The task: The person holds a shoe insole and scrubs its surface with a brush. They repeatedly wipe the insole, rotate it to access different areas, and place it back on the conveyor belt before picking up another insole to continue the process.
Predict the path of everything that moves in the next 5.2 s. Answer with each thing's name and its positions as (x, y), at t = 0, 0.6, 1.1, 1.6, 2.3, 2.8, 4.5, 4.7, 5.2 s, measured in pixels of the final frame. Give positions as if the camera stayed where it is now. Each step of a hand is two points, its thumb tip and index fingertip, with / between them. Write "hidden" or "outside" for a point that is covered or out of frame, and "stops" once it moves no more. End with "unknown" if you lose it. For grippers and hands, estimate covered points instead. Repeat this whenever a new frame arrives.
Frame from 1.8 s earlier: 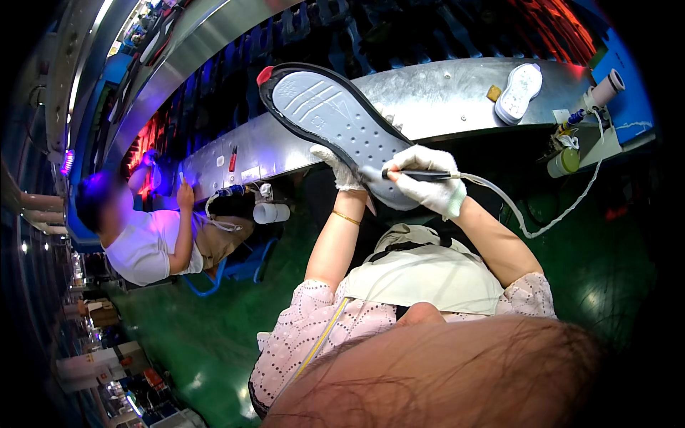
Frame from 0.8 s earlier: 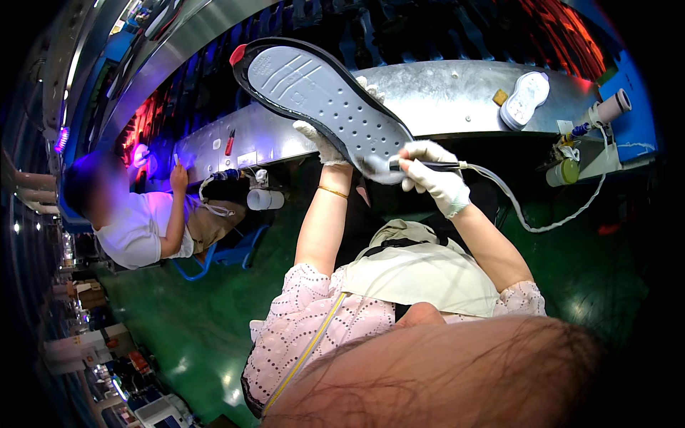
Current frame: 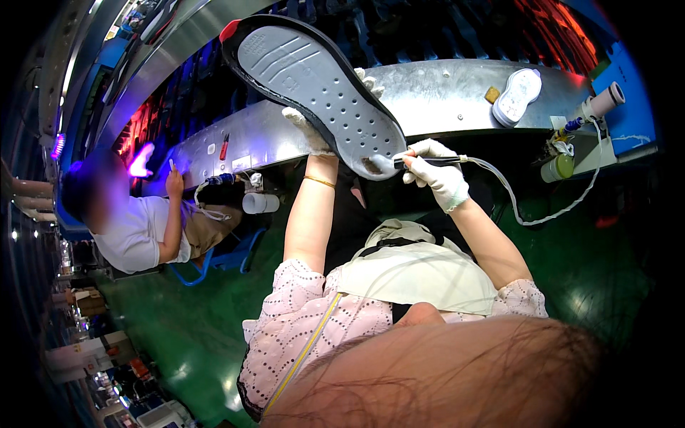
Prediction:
grey shoe sole with black rim and red toe: (318, 91) (331, 77) (353, 84) (359, 99) (359, 98) (365, 104) (317, 87) (312, 90) (318, 104)
black glue brush with hose: (417, 163) (402, 170) (402, 166) (406, 154) (412, 131) (420, 122) (409, 152) (400, 165) (397, 151)
left hand: (278, 119)/(346, 69) (282, 96)/(356, 65) (326, 73)/(354, 73) (352, 73)/(367, 79) (348, 72)/(365, 79) (355, 82)/(369, 90) (283, 100)/(313, 77) (279, 108)/(315, 78) (286, 118)/(319, 88)
right hand: (408, 160)/(409, 158) (388, 178)/(390, 167) (393, 181)/(394, 171) (398, 168)/(395, 162) (404, 145)/(402, 139) (416, 136)/(412, 129) (398, 163)/(397, 157) (387, 166)/(387, 161) (377, 154)/(377, 150)

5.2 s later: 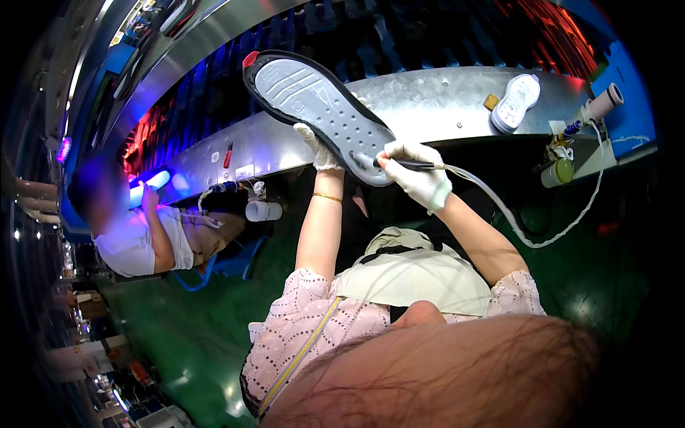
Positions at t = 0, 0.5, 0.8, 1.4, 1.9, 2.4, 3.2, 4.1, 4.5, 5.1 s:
grey shoe sole with black rim and red toe: (324, 116) (330, 117) (333, 125) (339, 122) (352, 122) (336, 154) (387, 162) (367, 146) (380, 171) (394, 148)
black glue brush with hose: (401, 164) (394, 171) (409, 156) (402, 153) (396, 149) (407, 127) (403, 136) (393, 177) (422, 180) (428, 156)
left hand: (294, 130)/(325, 99) (301, 132)/(337, 102) (296, 136)/(338, 98) (308, 136)/(342, 108) (317, 134)/(351, 113) (286, 139)/(313, 131) (348, 143)/(381, 133) (332, 139)/(356, 124) (339, 163)/(378, 156) (349, 166)/(389, 151)
right hand: (382, 167)/(383, 163) (378, 163)/(379, 160) (393, 152)/(393, 149) (384, 154)/(386, 151) (381, 146)/(383, 144) (401, 128)/(401, 121) (386, 134)/(386, 123) (386, 181)/(385, 172) (413, 178)/(415, 173) (421, 151)/(423, 148)

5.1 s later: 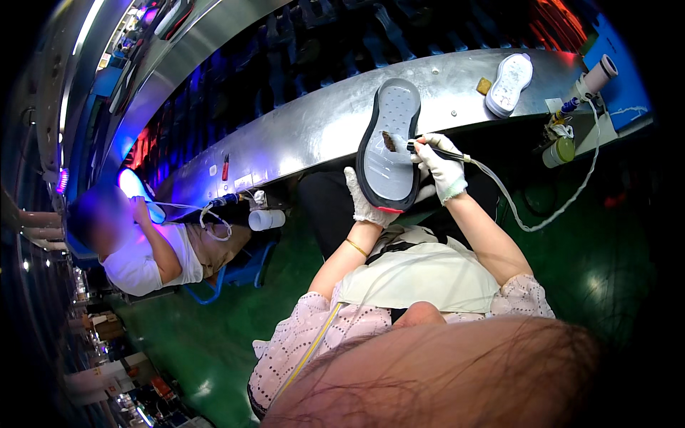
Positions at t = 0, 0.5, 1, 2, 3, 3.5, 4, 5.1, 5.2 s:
grey shoe sole with black rim and red toe: (391, 144) (396, 129) (373, 113) (358, 100) (353, 90) (360, 92) (362, 91) (403, 120) (402, 128)
black glue brush with hose: (426, 149) (421, 134) (394, 160) (394, 192) (402, 174) (401, 180) (404, 180) (398, 156) (409, 157)
left hand: (347, 167)/(386, 148) (359, 163)/(396, 147) (360, 148)/(372, 132) (318, 153)/(354, 127) (310, 144)/(340, 118) (311, 137)/(344, 116) (309, 130)/(345, 108) (348, 118)/(375, 119) (351, 121)/(375, 121)
right hand: (418, 145)/(419, 142) (407, 134)/(409, 129) (381, 156)/(383, 148) (384, 187)/(384, 183) (390, 174)/(389, 171) (391, 176)/(388, 177) (399, 175)/(398, 173) (398, 169)/(393, 163) (407, 170)/(402, 165)

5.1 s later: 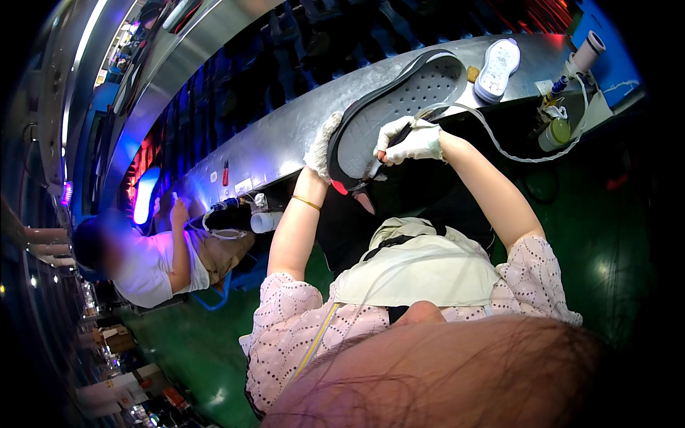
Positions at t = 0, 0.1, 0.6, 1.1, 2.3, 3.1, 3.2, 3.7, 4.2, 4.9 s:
grey shoe sole with black rim and red toe: (391, 112) (390, 121) (391, 123) (362, 106) (376, 107) (360, 96) (359, 95) outside outside outside
black glue brush with hose: (387, 148) (398, 148) (413, 137) (402, 142) (420, 78) (427, 126) (429, 96) (455, 109) (458, 102) (440, 112)
left hand: (336, 116)/(364, 114) (339, 118)/(364, 117) (339, 119)/(367, 117) (321, 134)/(351, 115) (332, 142)/(384, 118) (318, 149)/(361, 117) (318, 153)/(359, 115) (227, 14)/outside outside outside
right hand: (389, 160)/(383, 155) (397, 161)/(392, 157) (411, 145)/(407, 141) (389, 141)/(386, 145) (411, 72)/(409, 72) (417, 128)/(416, 124) (421, 106)/(419, 100) (448, 114)/(448, 106) (452, 111)/(453, 98) (435, 123)/(435, 108)

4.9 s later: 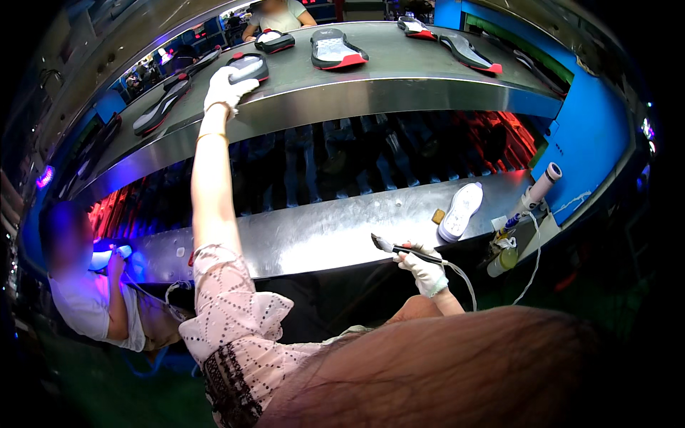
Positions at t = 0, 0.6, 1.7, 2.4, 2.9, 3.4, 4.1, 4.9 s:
black glue brush with hose: (407, 250) (406, 261) (347, 250) (357, 279) (360, 228) (349, 242) (332, 284) (359, 293)
grey shoe sole with black rim and red toe: (246, 70) (268, 134) (337, 282) (323, 279) (343, 278) (347, 282) (328, 281) (323, 282)
left hand: (253, 85)/(237, 75) (238, 139)/(250, 136) (293, 258)/(330, 244) (275, 250)/(312, 230) (298, 267)/(334, 247) (306, 277)/(336, 255) (282, 271)/(312, 252) (282, 278)/(315, 259)
right hand: (401, 259)/(403, 247) (402, 264)/(404, 254) (345, 256)/(344, 250) (357, 286)/(353, 280) (349, 229)/(354, 223) (336, 244)/(337, 236) (327, 283)/(325, 275) (348, 296)/(349, 291)

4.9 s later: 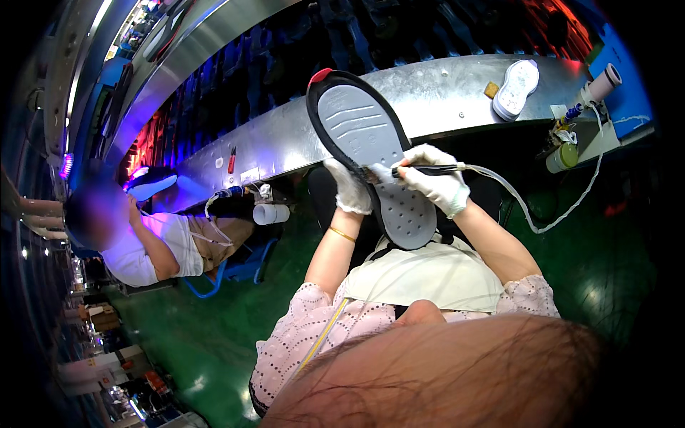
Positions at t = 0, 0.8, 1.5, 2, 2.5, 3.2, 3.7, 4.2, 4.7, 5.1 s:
black glue brush with hose: (414, 170) (403, 165) (412, 164) (407, 178) (419, 166) (411, 168) (419, 160) (418, 144) (429, 117) (417, 126)
grey shoe sole with black rim and red toe: (371, 157) (338, 127) (319, 119) (313, 113) (319, 100) (370, 99) (363, 103) (369, 106) (375, 113) (368, 111)
left hand: (326, 160)/(363, 134) (307, 152)/(351, 104) (286, 150)/(330, 88) (284, 145)/(329, 84) (285, 133)/(349, 75) (347, 85)/(367, 84) (351, 82)/(367, 86) (358, 87)/(372, 91) (363, 95)/(376, 100) (354, 90)/(373, 94)
right hand: (402, 174)/(403, 167) (391, 171)/(391, 165) (397, 173)/(398, 166) (400, 176)/(399, 169) (413, 168)/(412, 162) (406, 181)/(404, 175) (411, 173)/(410, 169) (413, 157)/(408, 154) (426, 132)/(424, 128) (416, 141)/(411, 136)

